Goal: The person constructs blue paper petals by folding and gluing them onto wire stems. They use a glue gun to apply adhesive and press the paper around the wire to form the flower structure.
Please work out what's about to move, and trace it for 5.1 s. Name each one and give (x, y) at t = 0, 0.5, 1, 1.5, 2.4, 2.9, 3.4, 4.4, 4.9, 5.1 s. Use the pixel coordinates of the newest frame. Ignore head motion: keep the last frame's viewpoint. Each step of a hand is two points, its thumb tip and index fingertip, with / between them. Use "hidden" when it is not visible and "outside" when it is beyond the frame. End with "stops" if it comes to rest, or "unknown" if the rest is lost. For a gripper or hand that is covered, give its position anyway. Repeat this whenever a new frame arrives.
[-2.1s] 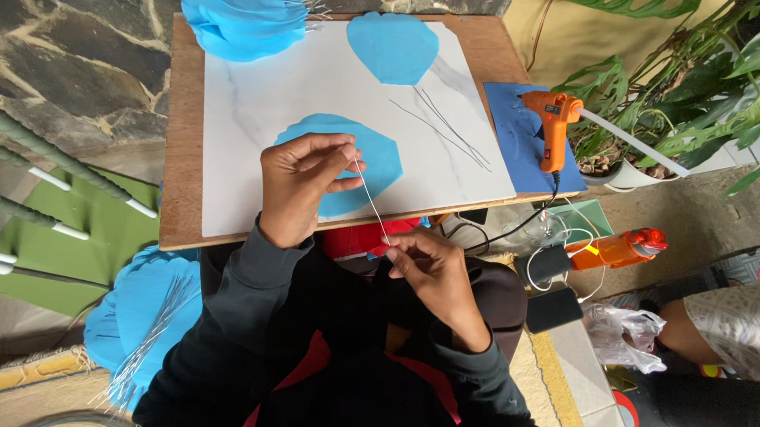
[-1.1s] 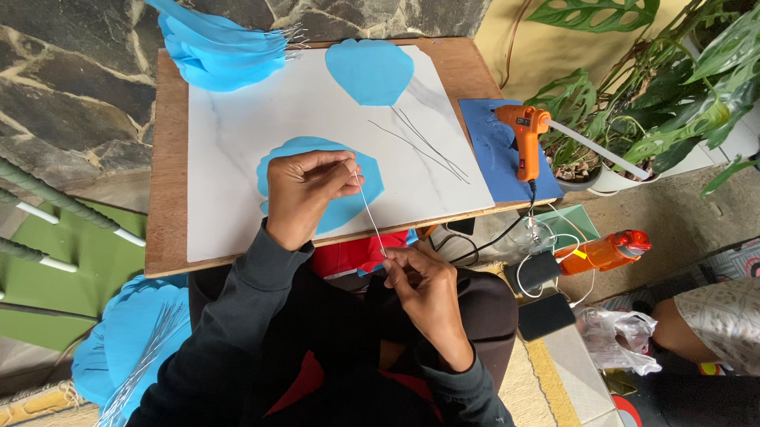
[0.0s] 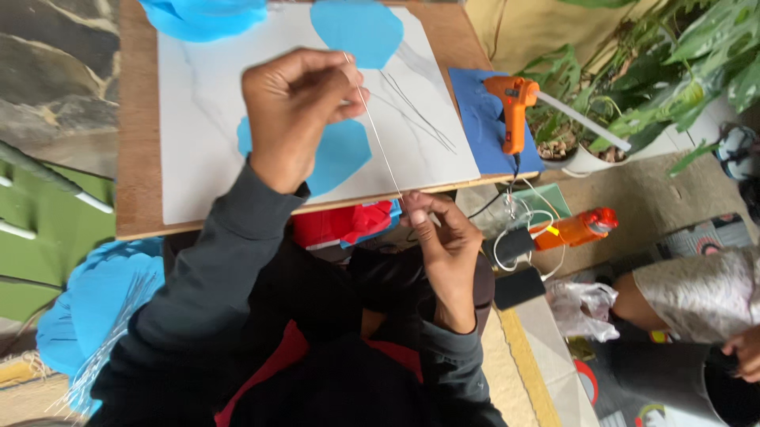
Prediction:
thin wire stem: (375, 130) (397, 145) (406, 149) (398, 141) (425, 138) (436, 147) (432, 166) (419, 165) stops
left hand: (353, 71)/(355, 66) (386, 85)/(385, 74) (404, 89)/(404, 81) (374, 62)/(374, 61) (431, 147)/(431, 125) (441, 152)/(444, 135) (423, 116)/(421, 108) (407, 108)/(407, 114) stops
right hand: (415, 213)/(413, 199) (411, 209)/(410, 203) (411, 210)/(410, 204) (441, 212)/(431, 199) (439, 216)/(438, 207) (440, 223)/(439, 215) (444, 232)/(442, 225) (438, 236)/(434, 233) stops

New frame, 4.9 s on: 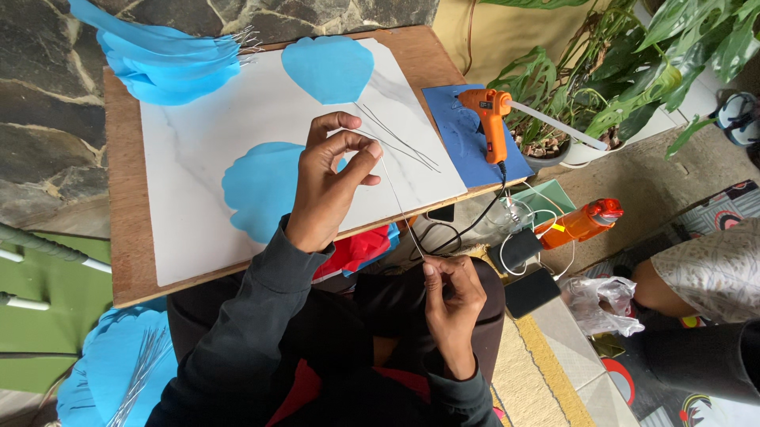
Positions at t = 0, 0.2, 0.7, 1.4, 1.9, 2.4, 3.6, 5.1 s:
thin wire stem: (397, 199) (397, 198) (451, 231) (404, 227) (311, 168) (313, 166) (321, 176) (322, 173)
blue paper petal: (273, 191) (273, 191) (296, 181) (273, 178) (284, 176) (292, 175) (298, 168) (298, 168)
left hand: (376, 148)/(379, 159) (374, 154)/(376, 154) (354, 238)/(325, 199) (293, 218)/(281, 187) (275, 164)/(278, 152) (265, 151)/(285, 148) (288, 173)/(296, 151) (289, 175)/(299, 151)
right hand: (429, 264)/(426, 262) (429, 263)/(426, 261) (466, 259)/(466, 260) (410, 244)/(404, 236) (353, 217)/(348, 210) (355, 215)/(343, 205) (361, 216)/(352, 208) (359, 219)/(351, 211)

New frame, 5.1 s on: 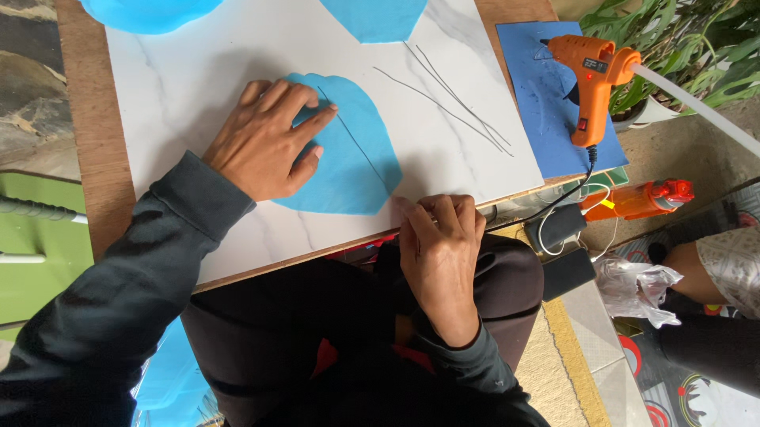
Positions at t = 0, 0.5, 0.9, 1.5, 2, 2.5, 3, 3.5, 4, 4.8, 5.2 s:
orange hot glue gun: (595, 70) (595, 70) (595, 70) (595, 70) (595, 70) (595, 70) (595, 70) (595, 70) (595, 70) (609, 62) (620, 61)
left hand: (316, 147)/(329, 114) (317, 145)/(330, 112) (319, 147)/(330, 112) (318, 146)/(328, 115) (322, 162)/(341, 131) (335, 189)/(356, 146) (334, 181)/(344, 148) (338, 198)/(358, 156) (340, 201)/(374, 167) (337, 199)/(367, 167) (339, 198)/(368, 168)
right hand: (408, 219)/(399, 209) (410, 220)/(396, 200) (409, 221)/(398, 204) (414, 224)/(397, 204) (411, 225)/(394, 203) (413, 220)/(393, 201) (409, 218)/(397, 208) (406, 223)/(400, 204) (561, 191)/(575, 179) (583, 81)/(580, 88) (595, 80)/(586, 72)

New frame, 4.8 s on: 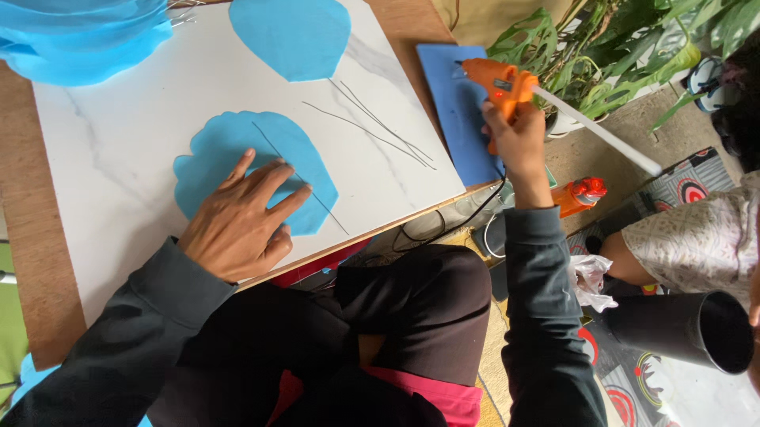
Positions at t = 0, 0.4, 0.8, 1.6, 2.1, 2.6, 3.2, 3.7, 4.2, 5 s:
thin wire stem: (300, 178) (300, 179) (297, 178) (294, 180) (284, 180) stops
orange hot glue gun: (503, 87) (510, 85) (511, 84) (336, 104) (284, 92) (276, 94) (271, 93) (277, 94) (274, 91) (278, 96)
left hand: (278, 224)/(304, 192) (280, 224)/(304, 193) (279, 226)/(301, 195) (286, 235)/(302, 192) (284, 235)/(288, 192) stops
right hand: (487, 104)/(487, 109) (493, 102)/(487, 96) (496, 98)/(490, 85) (333, 133)/(348, 153) (281, 118)/(314, 134) (276, 115)/(309, 124) (273, 114)/(313, 122) (275, 117)/(303, 121) (275, 114)/(317, 120) (278, 120)/(315, 127)

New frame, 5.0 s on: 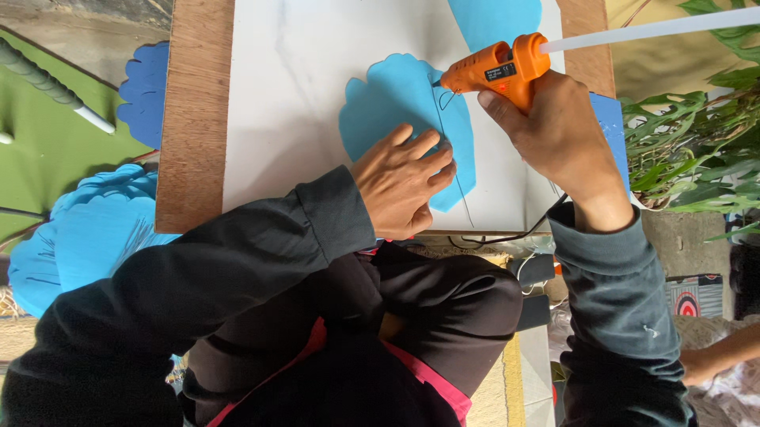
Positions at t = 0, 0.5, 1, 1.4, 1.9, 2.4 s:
orange hot glue gun: (502, 71) (506, 82) (506, 80) (508, 92) (511, 100) (516, 104)
right hand: (486, 93)/(520, 117) (489, 104)/(519, 119) (493, 101)/(514, 110) (493, 116)/(530, 134) (498, 123)/(533, 143) (503, 127)/(541, 148)

